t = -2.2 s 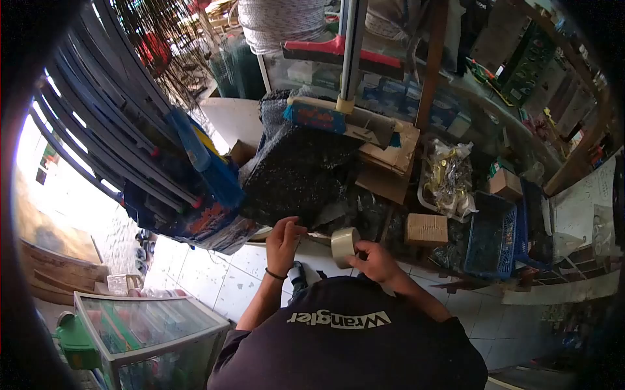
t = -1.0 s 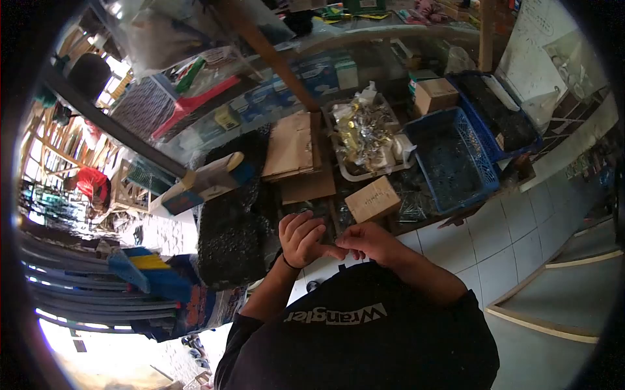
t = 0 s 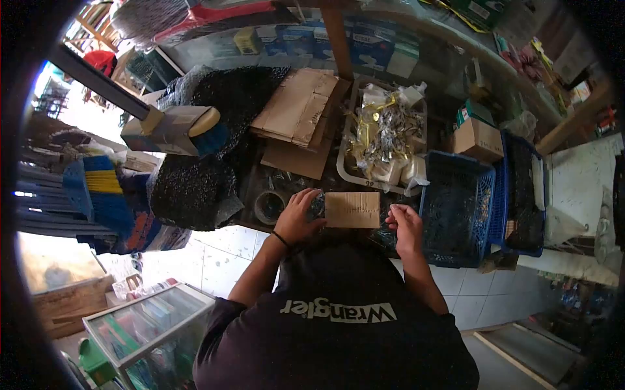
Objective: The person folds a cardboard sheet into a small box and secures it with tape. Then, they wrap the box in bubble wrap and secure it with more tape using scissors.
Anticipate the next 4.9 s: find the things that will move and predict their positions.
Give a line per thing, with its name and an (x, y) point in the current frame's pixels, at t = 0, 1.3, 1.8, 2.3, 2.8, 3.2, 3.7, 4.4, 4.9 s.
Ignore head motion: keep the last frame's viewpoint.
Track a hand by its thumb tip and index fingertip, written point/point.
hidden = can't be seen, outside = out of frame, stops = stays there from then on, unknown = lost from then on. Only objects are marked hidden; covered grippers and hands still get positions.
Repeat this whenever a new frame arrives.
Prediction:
small folded cardboard box: (353, 210) (366, 211) (364, 211) (361, 208) (344, 210) (332, 204) (332, 202) (336, 206) (342, 207)
left hand: (322, 218)/(318, 190) (364, 231)/(375, 201) (362, 232)/(379, 211) (358, 230)/(374, 211) (351, 213)/(350, 178) (314, 186)/(319, 167) (298, 176)/(320, 173) (312, 185)/(335, 181) (327, 193)/(328, 172)
right hand: (394, 206)/(391, 206) (407, 218)/(400, 220) (406, 217)/(398, 219) (404, 212)/(397, 216) (398, 207)/(395, 198) (398, 202)/(403, 189) (374, 209)/(393, 190) (365, 214)/(387, 196) (371, 207)/(386, 191)

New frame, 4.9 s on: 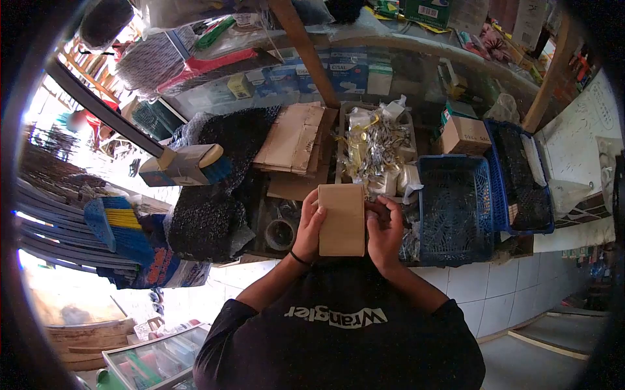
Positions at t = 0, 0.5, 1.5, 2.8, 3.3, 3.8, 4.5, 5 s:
small folded cardboard box: (342, 220) (354, 228) (333, 233) (351, 233) (352, 235) stops
left hand: (324, 207)/(323, 190) (320, 210)/(325, 202) (308, 225)/(319, 192) (328, 223)/(325, 220) (332, 230)/(324, 221) (327, 228)/(325, 223) (331, 236)/(331, 222) (328, 238)/(326, 222)
right hand: (367, 215)/(379, 199) (375, 218)/(388, 192) (352, 205)/(353, 185) (381, 227)/(381, 227) (379, 226)/(379, 227) (380, 228)/(380, 229) (383, 231)/(383, 233) (383, 232)/(383, 233)

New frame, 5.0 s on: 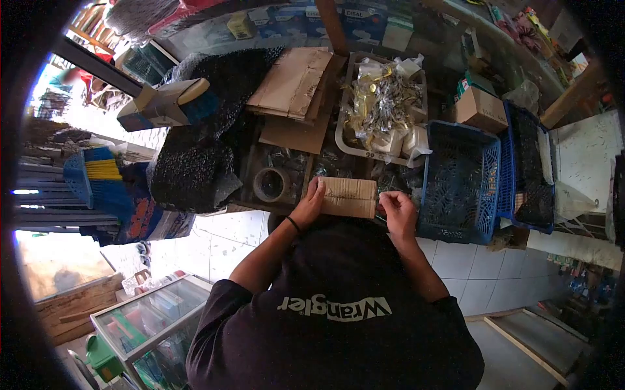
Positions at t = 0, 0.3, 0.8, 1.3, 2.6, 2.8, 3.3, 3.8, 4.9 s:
small folded cardboard box: (348, 197) (347, 197) (349, 197) (351, 196) (366, 200) (368, 200) (364, 190) stops
left hand: (321, 193)/(321, 175) (321, 195)/(325, 180) (325, 184)/(322, 176) (329, 184)/(323, 176) (357, 220)/(368, 187) (357, 217)/(371, 190) (351, 206)/(366, 182) stops
right hand: (383, 194)/(382, 196) (382, 194)/(382, 195) (384, 197)/(383, 199) (386, 197)/(386, 197) (393, 201)/(392, 202) (395, 201)/(393, 202) (393, 196)/(392, 196) (389, 189)/(387, 191) (386, 188)/(386, 191)

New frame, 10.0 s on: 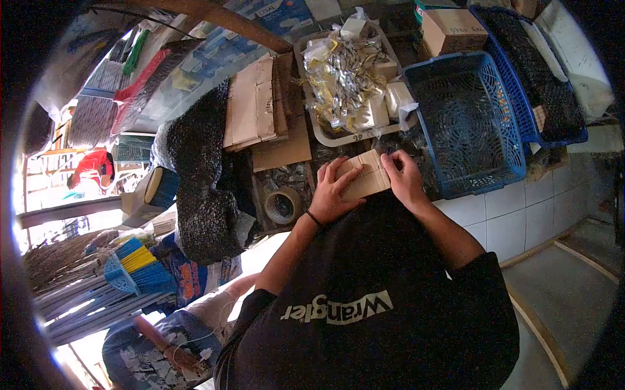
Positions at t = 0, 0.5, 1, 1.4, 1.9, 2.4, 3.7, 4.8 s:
right hand: (384, 157)/(388, 163) (385, 159)/(391, 160) (389, 161)/(392, 166) (388, 165)/(391, 166) (383, 165)/(389, 165) (382, 167)/(389, 163) (377, 176)/(383, 140) (383, 163)/(382, 148)

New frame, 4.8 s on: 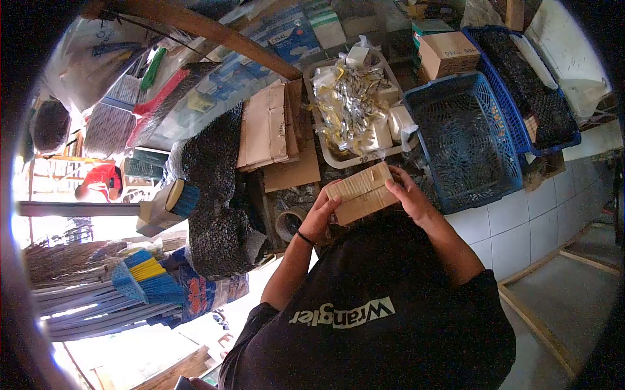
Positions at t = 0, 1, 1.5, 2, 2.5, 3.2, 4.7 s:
left hand: (337, 195)/(340, 182) (338, 199)/(332, 179) (361, 187)/(365, 176) (360, 182)/(369, 177) (361, 186)/(365, 176) (358, 187)/(367, 180) (301, 223)/(301, 215)

